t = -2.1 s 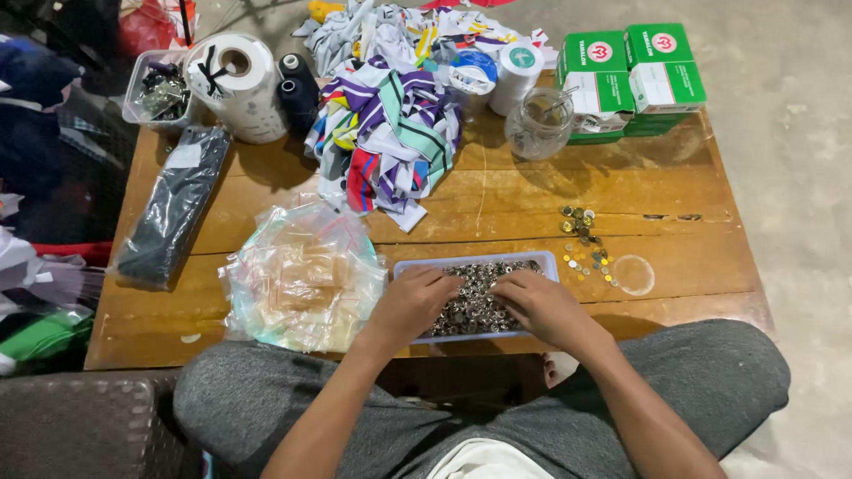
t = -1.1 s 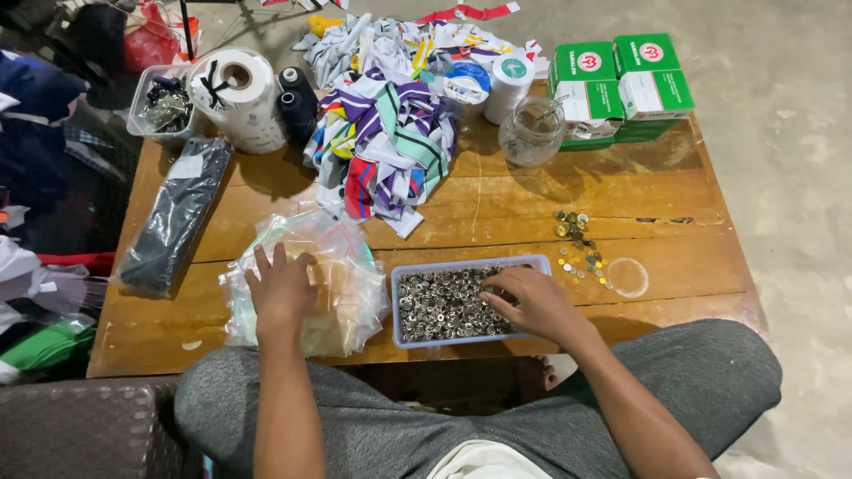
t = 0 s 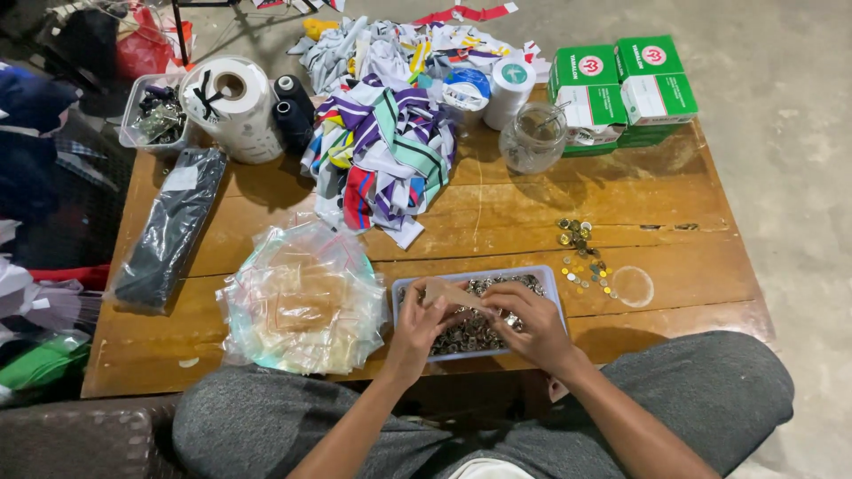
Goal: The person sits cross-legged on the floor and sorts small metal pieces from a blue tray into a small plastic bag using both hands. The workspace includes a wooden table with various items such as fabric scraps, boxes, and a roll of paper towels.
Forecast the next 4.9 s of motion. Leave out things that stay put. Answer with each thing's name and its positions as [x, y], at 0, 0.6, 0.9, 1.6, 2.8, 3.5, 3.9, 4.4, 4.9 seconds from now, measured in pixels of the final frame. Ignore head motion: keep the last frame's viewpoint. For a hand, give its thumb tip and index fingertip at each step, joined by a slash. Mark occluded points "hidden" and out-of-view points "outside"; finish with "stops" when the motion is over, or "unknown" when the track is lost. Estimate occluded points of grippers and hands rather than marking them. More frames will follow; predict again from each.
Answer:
small clear plastic zip bag: [453, 295] [460, 327] [460, 326] [450, 307] [461, 308] [453, 304] [441, 295] [439, 296] [453, 303]
left hand: [445, 300]/[445, 282] [484, 345]/[480, 295] [482, 337]/[479, 299] [469, 315]/[466, 283] [479, 325]/[468, 281] [468, 311]/[469, 287] [450, 295]/[456, 274] [447, 291]/[454, 280] [474, 309]/[459, 279]
right hand: [485, 314]/[479, 304] [478, 342]/[473, 322] [481, 337]/[473, 315] [489, 315]/[478, 297] [493, 306]/[484, 291] [493, 304]/[482, 287] [487, 326]/[473, 315] [477, 320]/[470, 311] [488, 300]/[480, 285]

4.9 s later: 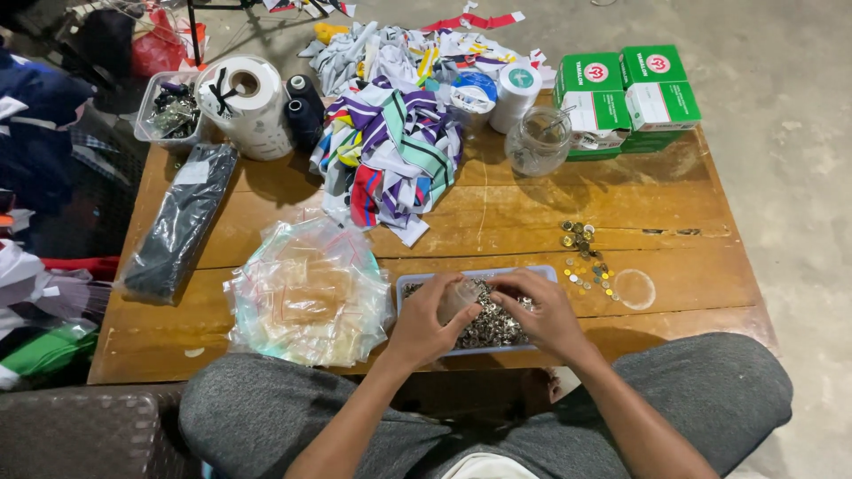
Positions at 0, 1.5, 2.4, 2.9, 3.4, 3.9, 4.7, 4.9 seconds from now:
small clear plastic zip bag: [458, 299] [485, 293] [474, 278] [442, 291] [439, 285] [458, 301] [449, 294] [430, 283]
left hand: [479, 306]/[464, 276] [472, 324]/[472, 283] [450, 295]/[453, 260] [460, 302]/[455, 268] [452, 284]/[443, 248] [474, 309]/[465, 283] [470, 300]/[463, 282] [450, 277]/[452, 263]
right hand: [492, 298]/[485, 283] [519, 291]/[517, 282] [515, 287]/[506, 276] [499, 296]/[483, 278] [479, 304]/[472, 295] [500, 295]/[492, 288] [500, 283]/[492, 277] [482, 292]/[474, 281]

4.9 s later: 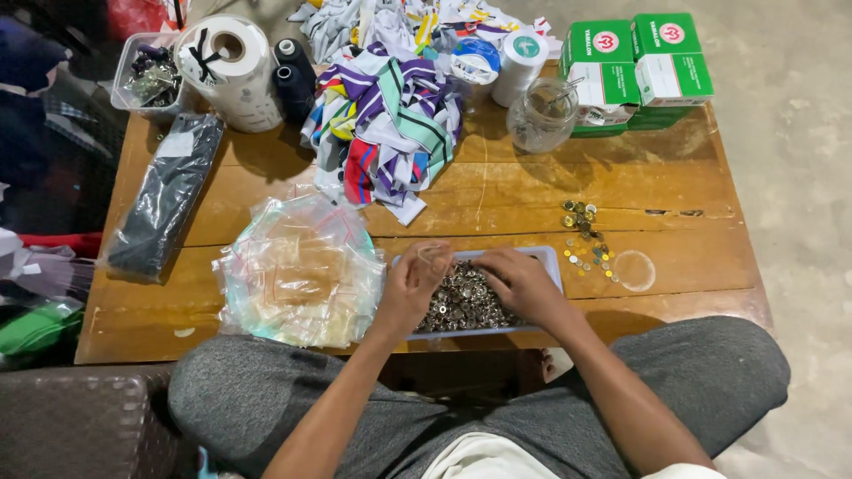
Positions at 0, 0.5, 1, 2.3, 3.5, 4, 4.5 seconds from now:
small clear plastic zip bag: [429, 263] [435, 265] [452, 266] [463, 284] [463, 286] [470, 288] [461, 275]
left hand: [449, 257]/[451, 242] [450, 263]/[449, 240] [465, 277]/[458, 236] [476, 292]/[473, 263] [477, 292]/[475, 263] [486, 308]/[476, 268] [467, 281]/[476, 266]
right hand: [482, 272]/[473, 261] [486, 289]/[478, 279] [488, 279]/[483, 263] [488, 289]/[490, 280] [490, 287]/[489, 272] [486, 286]/[484, 277] [501, 287]/[492, 274]

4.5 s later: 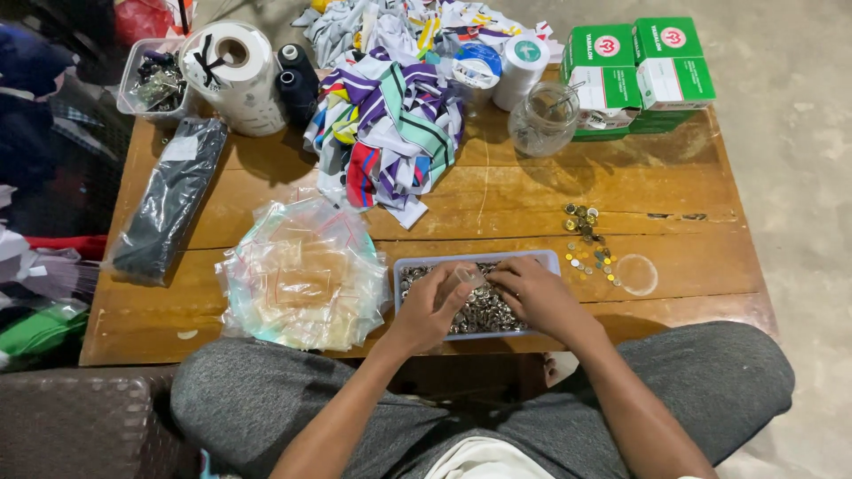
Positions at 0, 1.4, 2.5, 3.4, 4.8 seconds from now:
right hand: [502, 293]/[493, 280] [487, 287]/[483, 276] [502, 305]/[491, 291] [507, 284]/[497, 267] [502, 307]/[495, 299]

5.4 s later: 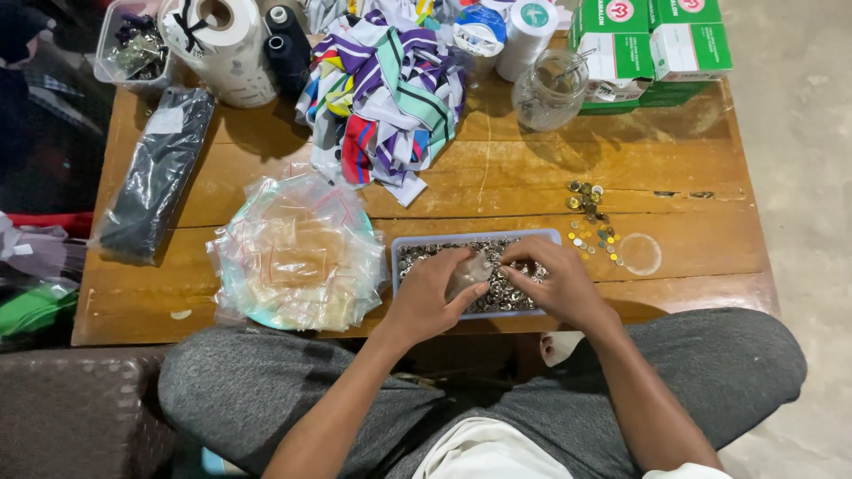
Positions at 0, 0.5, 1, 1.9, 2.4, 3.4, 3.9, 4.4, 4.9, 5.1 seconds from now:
small clear plastic zip bag: [470, 273] [470, 278] [480, 263] [447, 252] [440, 255] [460, 267] [459, 261] [457, 262] [466, 272] [463, 266]
left hand: [483, 288]/[474, 252] [479, 293]/[477, 256] [478, 294]/[473, 268] [465, 269]/[452, 226] [466, 264]/[454, 242] [480, 281]/[467, 250] [473, 277]/[470, 246] [476, 273]/[471, 246] [477, 291]/[472, 250] [474, 285]/[467, 252]
right hand: [504, 273]/[501, 264] [489, 280]/[479, 271] [509, 258]/[505, 248] [517, 258]/[518, 250] [508, 272]/[506, 260] [504, 258]/[498, 248] [498, 251]/[490, 241] [493, 267]/[492, 257] [482, 267]/[471, 254] [499, 254]/[485, 243]

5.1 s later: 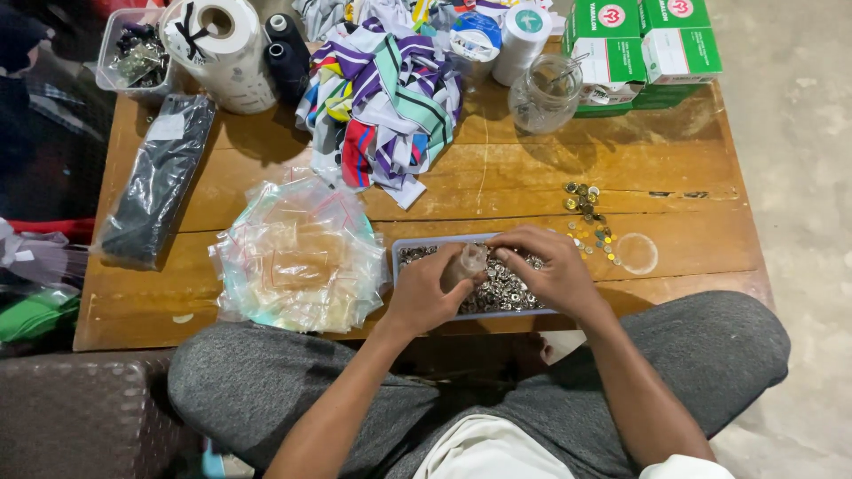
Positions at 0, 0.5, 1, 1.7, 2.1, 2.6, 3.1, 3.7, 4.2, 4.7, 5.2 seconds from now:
small clear plastic zip bag: [465, 265] [450, 259] [456, 260] [459, 259] [453, 256] [469, 271] [458, 247] [453, 251] [469, 267] [450, 257] [450, 257]
left hand: [475, 284]/[469, 251] [476, 267]/[463, 246] [476, 273]/[462, 249] [469, 267]/[464, 248] [468, 254]/[467, 241] [475, 280]/[475, 253] [472, 277]/[457, 227] [478, 275]/[461, 232] [478, 289]/[469, 248] [473, 266]/[460, 247] [472, 266]/[460, 248]
right hand: [500, 253]/[486, 242] [484, 261]/[476, 244] [489, 261]/[487, 250] [504, 243]/[494, 234] [484, 266]/[484, 257] [481, 264]/[476, 258] [524, 249]/[511, 244] [499, 264]/[493, 260] [495, 255]/[485, 251] [490, 276]/[485, 266] [490, 283]/[487, 272]

